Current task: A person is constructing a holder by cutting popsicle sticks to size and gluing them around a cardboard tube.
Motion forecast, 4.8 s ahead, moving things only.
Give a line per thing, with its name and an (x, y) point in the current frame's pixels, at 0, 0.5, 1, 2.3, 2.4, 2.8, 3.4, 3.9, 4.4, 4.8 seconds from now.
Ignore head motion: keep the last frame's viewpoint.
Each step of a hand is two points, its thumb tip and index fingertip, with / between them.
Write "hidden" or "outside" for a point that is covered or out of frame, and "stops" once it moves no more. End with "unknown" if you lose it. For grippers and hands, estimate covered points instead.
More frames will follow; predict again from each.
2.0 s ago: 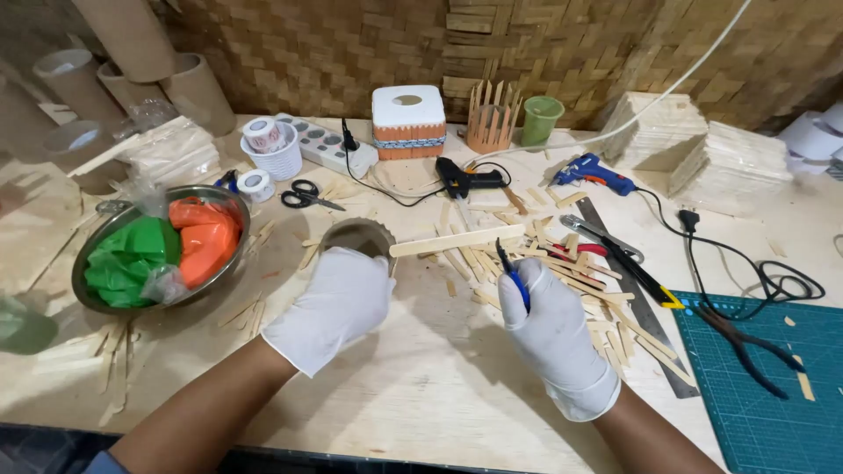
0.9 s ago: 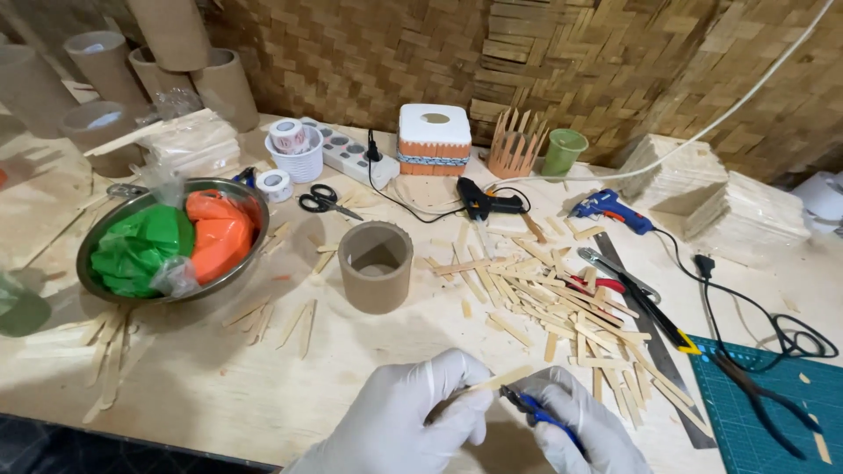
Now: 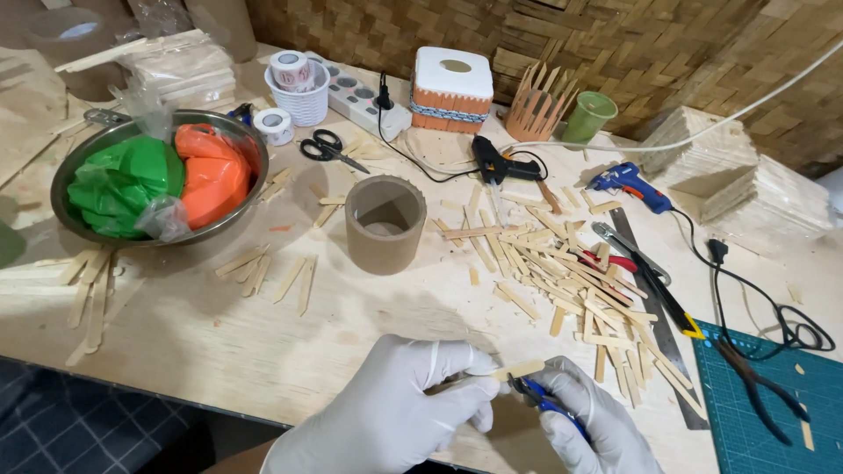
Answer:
wooden popsicle stick: (493, 377) (504, 367) (499, 374) (495, 383) (497, 385) (499, 388) (504, 389) (503, 384) (501, 381) (497, 378)
blue-handled cutting nippers: (544, 400) (554, 407) (550, 405) (538, 409) (538, 411) (539, 416) (540, 418) (541, 407) stops
left hand: (491, 382)/(482, 418) (496, 371)/(502, 357) (491, 378)/(507, 363) (483, 393)/(499, 387) (481, 397)/(502, 395) (482, 403)/(499, 408) (481, 409)/(506, 413) (485, 398)/(512, 392) (488, 395)/(510, 387) (481, 393)/(503, 392)
right hand: (548, 420)/(524, 383) (561, 423)/(536, 391) (555, 420)/(535, 388) (549, 425)/(507, 399) (552, 421)/(512, 405) (552, 424)/(510, 406) (556, 434)/(523, 407) (553, 429)/(532, 393) (549, 422)/(515, 394) (541, 415)/(510, 397)

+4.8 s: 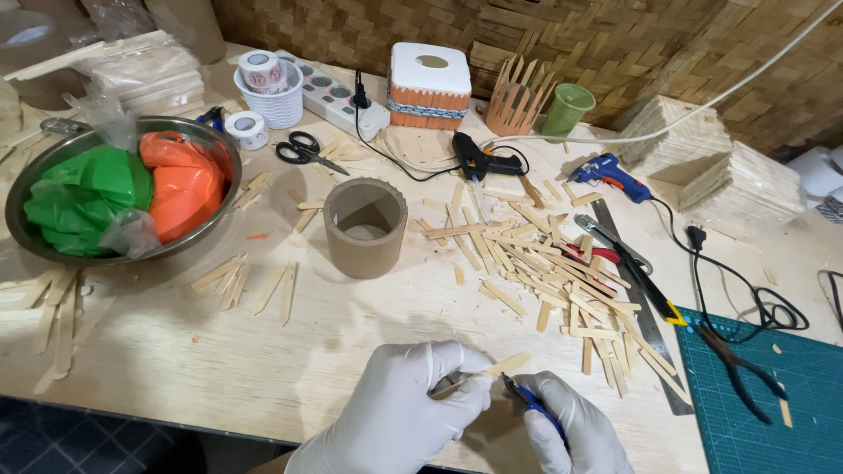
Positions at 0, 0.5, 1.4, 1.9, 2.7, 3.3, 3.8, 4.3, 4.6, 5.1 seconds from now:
wooden popsicle stick: (486, 374) (486, 373) (477, 356) (482, 368) (486, 372) (487, 374) (485, 371) (470, 344) (491, 363) (501, 377)
blue-handled cutting nippers: (528, 399) (528, 403) (522, 397) (525, 407) (529, 412) (530, 409) (524, 402) (539, 403) (543, 409) (544, 413)
left hand: (470, 390)/(492, 387) (470, 390)/(489, 390) (465, 373)/(479, 383) (465, 385)/(483, 391) (469, 391)/(490, 397) (468, 389)/(494, 396) (463, 384)/(486, 392) (468, 347)/(468, 378) (492, 373)/(499, 364) (495, 388)/(502, 384)
right hand: (530, 408)/(500, 391) (522, 409)/(509, 404) (512, 407)/(526, 397) (522, 420)/(495, 394) (519, 417)/(493, 391) (517, 411)/(507, 389) (511, 403)/(506, 387) (524, 407)/(521, 380) (554, 417)/(521, 406) (539, 426)/(522, 393)

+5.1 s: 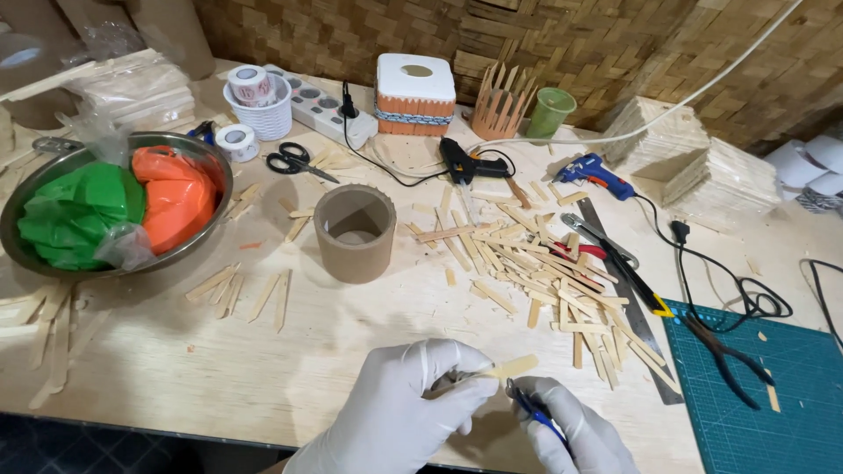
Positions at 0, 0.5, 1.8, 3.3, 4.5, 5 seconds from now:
wooden popsicle stick: (490, 374) (495, 395) (497, 393) (468, 358) (465, 359) (478, 393)
blue-handled cutting nippers: (535, 409) (537, 427) (541, 425) (520, 406) (589, 285) (535, 413)
left hand: (484, 385)/(491, 381) (492, 405)/(493, 388) (493, 401)/(503, 390) (463, 370)/(475, 369) (462, 363)/(479, 351) (486, 402)/(497, 389)
right hand: (530, 422)/(513, 390) (532, 434)/(515, 394) (532, 429)/(517, 406) (507, 418)/(498, 396) (559, 293)/(580, 265) (554, 432)/(514, 410)

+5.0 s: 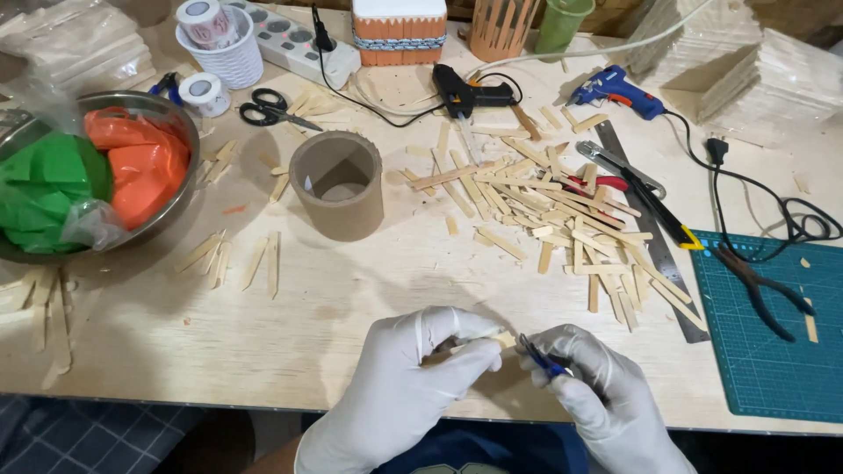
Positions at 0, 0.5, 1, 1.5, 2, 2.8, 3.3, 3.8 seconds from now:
wooden popsicle stick: (482, 345) (481, 343) (477, 345) (477, 347) (472, 347) (466, 344) (426, 304) (469, 259)
blue-handled cutting nippers: (545, 362) (534, 361) (541, 362) (549, 372) (536, 368) (538, 334) (519, 278) (537, 299)
left hand: (491, 354)/(502, 339) (490, 351)/(499, 338) (485, 353)/(496, 338) (482, 354)/(491, 343) (481, 354)/(485, 342) (469, 350)/(487, 352) (425, 247)/(466, 312) (469, 225)/(482, 251)
right hand: (565, 382)/(524, 357) (556, 371)/(533, 363) (545, 376)/(552, 377) (543, 384)/(551, 362) (540, 389)/(525, 341) (533, 343)/(527, 363) (504, 291)/(526, 237) (475, 279)/(484, 273)

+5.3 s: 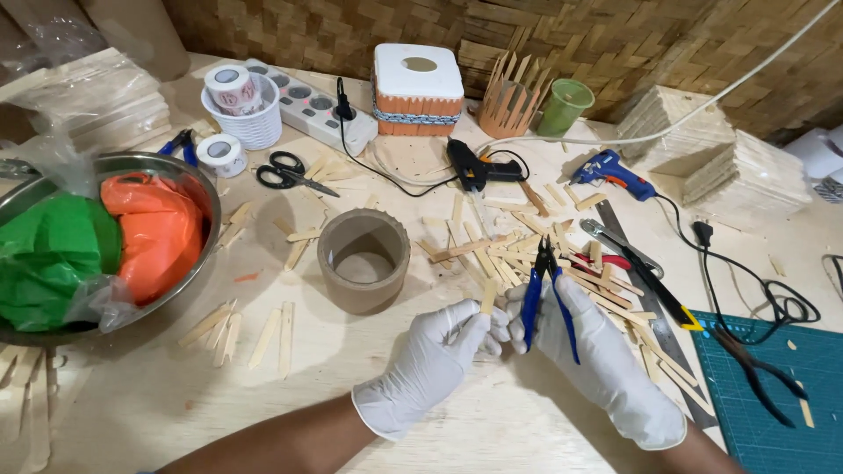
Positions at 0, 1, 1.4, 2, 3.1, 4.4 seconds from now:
wooden popsicle stick: (486, 303) (511, 355) (482, 317) (471, 317) (482, 326) (482, 326)
blue-handled cutting nippers: (545, 283) (578, 306) (526, 317) (529, 318) (517, 335) (515, 338)
left hand: (488, 320)/(498, 330) (522, 358)/(523, 358) (476, 308)/(493, 306) (476, 308)/(474, 315) (490, 333)/(492, 326) (489, 334)/(491, 328)
right hand: (565, 272)/(503, 303) (534, 329)/(540, 317) (537, 321)/(509, 328) (543, 327)/(511, 318) (529, 347)/(513, 320) (523, 354)/(511, 327)

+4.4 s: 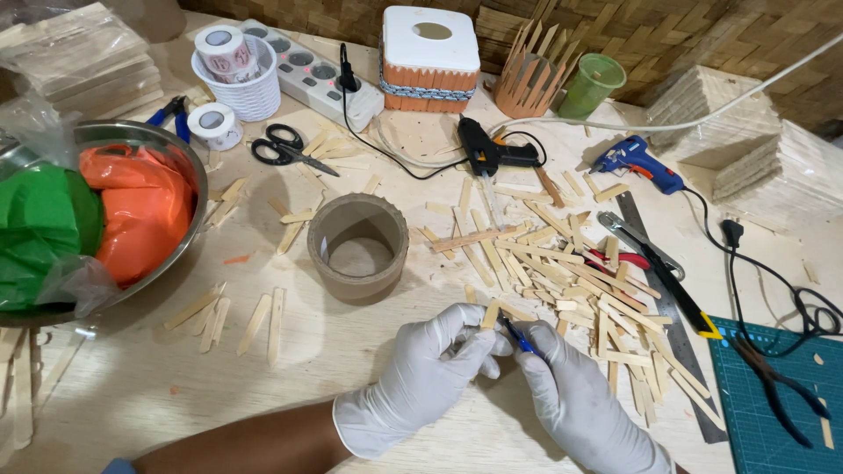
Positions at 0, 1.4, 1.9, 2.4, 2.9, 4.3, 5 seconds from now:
wooden popsicle stick: (485, 328) (485, 331) (487, 335) (487, 337) (492, 344) (482, 340) (482, 343)
left hand: (493, 337)/(494, 331) (491, 342)/(487, 334) (492, 345)/(498, 344) (491, 352)/(500, 343) (494, 354)/(499, 349) (491, 333)/(494, 338) (492, 336)/(488, 335)
right hand: (528, 359)/(517, 328) (532, 356)/(527, 319) (528, 359)/(513, 330) (529, 356)/(515, 330) (529, 362)/(523, 347) (527, 361)/(505, 351) (525, 359)/(508, 334)

